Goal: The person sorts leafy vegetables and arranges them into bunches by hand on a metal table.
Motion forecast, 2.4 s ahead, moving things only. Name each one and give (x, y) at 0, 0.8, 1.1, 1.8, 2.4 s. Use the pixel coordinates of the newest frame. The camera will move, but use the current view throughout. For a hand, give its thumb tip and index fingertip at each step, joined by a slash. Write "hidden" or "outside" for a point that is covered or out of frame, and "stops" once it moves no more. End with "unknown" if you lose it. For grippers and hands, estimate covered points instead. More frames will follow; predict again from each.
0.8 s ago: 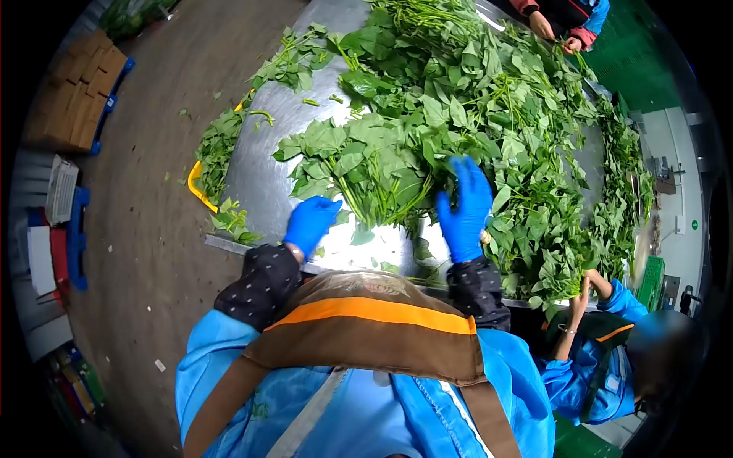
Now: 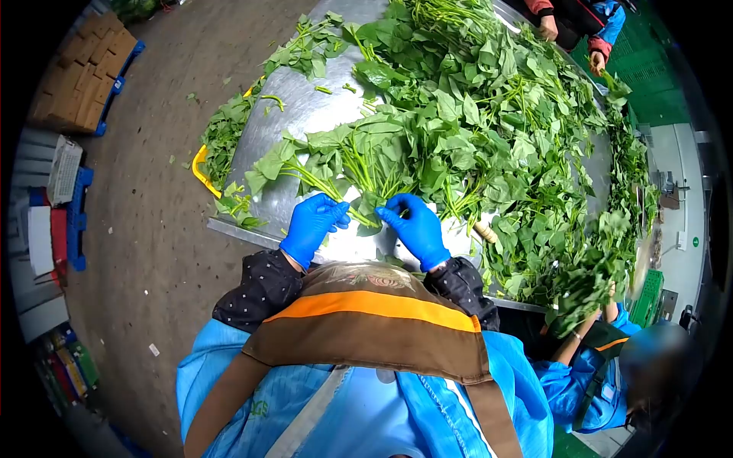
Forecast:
bunch of leafy green stems: (326, 174) (342, 168) (339, 165) (317, 154) (294, 170)
left hand: (344, 205)/(342, 209) (334, 204)/(340, 198) (338, 209)/(336, 203) (333, 185)/(350, 181) (313, 173)/(339, 166)
right hand: (386, 210)/(393, 208) (369, 203)/(367, 202) (346, 213)/(341, 214) (338, 237)/(333, 227) (366, 194)/(350, 190)

